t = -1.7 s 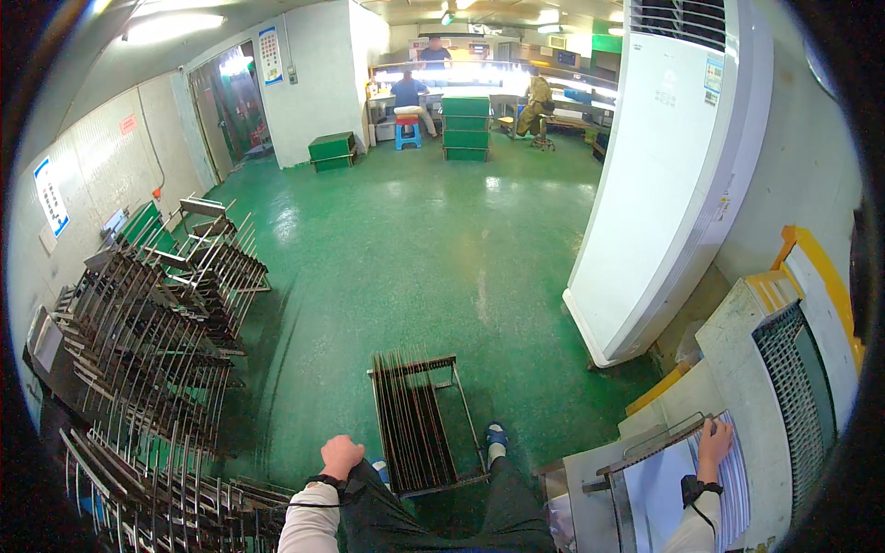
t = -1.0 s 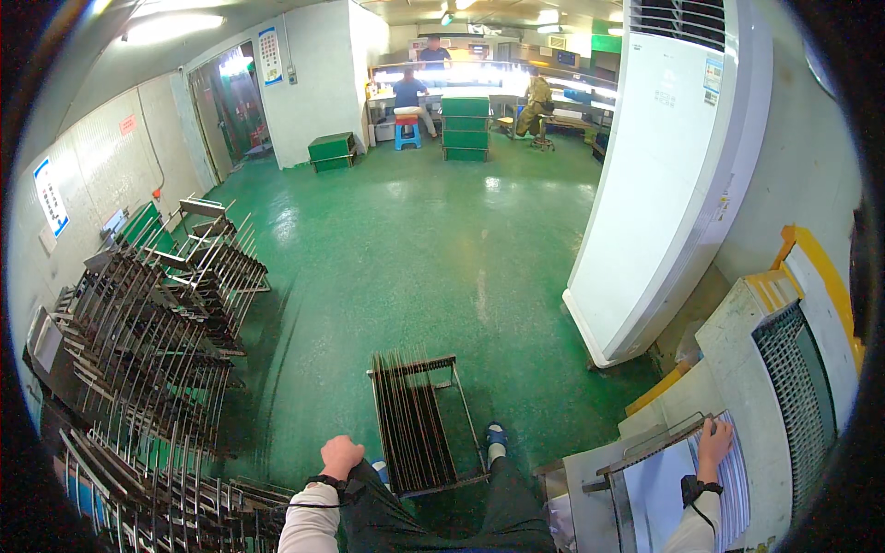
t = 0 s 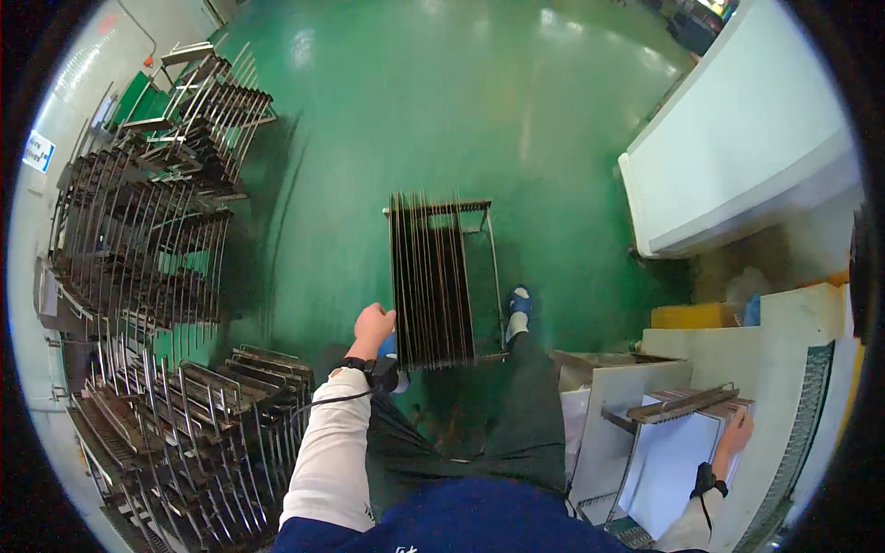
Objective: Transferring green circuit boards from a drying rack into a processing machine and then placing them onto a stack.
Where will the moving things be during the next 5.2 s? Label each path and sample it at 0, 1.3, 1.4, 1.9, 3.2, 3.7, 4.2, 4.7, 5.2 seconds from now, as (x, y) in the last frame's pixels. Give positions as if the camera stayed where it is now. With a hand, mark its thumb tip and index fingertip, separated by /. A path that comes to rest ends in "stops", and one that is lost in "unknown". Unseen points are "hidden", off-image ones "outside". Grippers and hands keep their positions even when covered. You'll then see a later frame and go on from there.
green circuit board: (396, 282) (384, 285) (383, 285) (384, 283) (383, 267) (324, 224) (535, 318) (630, 374) (743, 387)
left hand: (391, 313)/(382, 316) (383, 301)/(380, 319) (381, 302)/(379, 320) (389, 302)/(381, 307) (377, 282)/(365, 291) (253, 280)/(261, 276) (321, 355)/(343, 320) (380, 389)/(409, 368) (460, 367)/(460, 370)
right hand: (742, 410)/(744, 413) (748, 436)/(752, 432) (747, 436)/(751, 432) (747, 445)/(752, 437) (740, 435)/(743, 434) (737, 401)/(750, 400) (704, 292)/(669, 283) (723, 387)/(715, 359) (750, 444)/(751, 424)

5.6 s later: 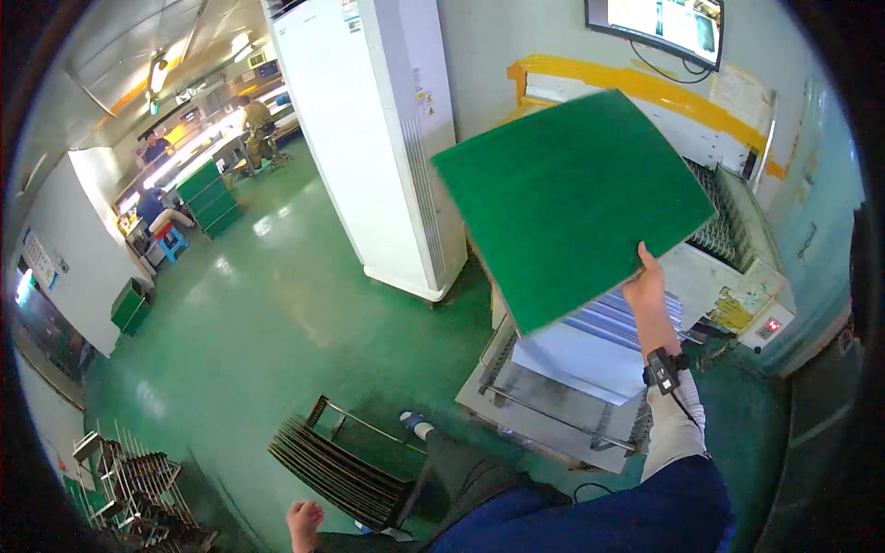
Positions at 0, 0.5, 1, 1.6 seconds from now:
green circuit board: (570, 205) (624, 187) (623, 174) (623, 174)
left hand: (308, 504)/(311, 505) (298, 529)/(293, 528) (303, 528)/(302, 529) (306, 536)/(306, 539)
right hand: (641, 241)/(633, 235) (644, 212)/(644, 215) (645, 200)/(637, 207) (613, 201)/(627, 189)

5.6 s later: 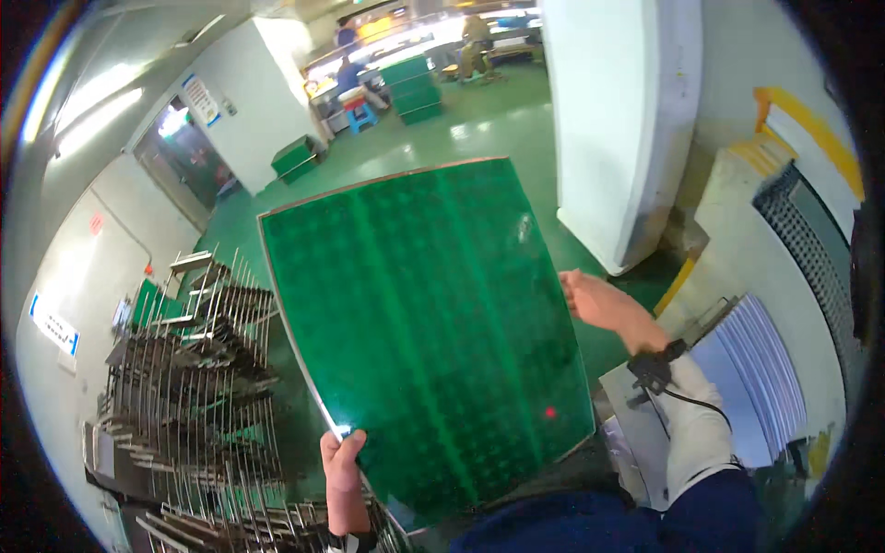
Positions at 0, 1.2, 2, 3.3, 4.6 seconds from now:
green circuit board: (426, 336) (848, 302) (836, 311) (836, 300) (830, 261)
left hand: (359, 435)/(364, 429) (403, 403)/(397, 400) (394, 405)/(390, 407) (392, 406)/(388, 410) (399, 424)/(392, 426)
right hand: (564, 296)/(548, 288) (821, 380)/(824, 372) (818, 360)/(816, 359) (822, 345)/(819, 344) (732, 317)/(744, 302)

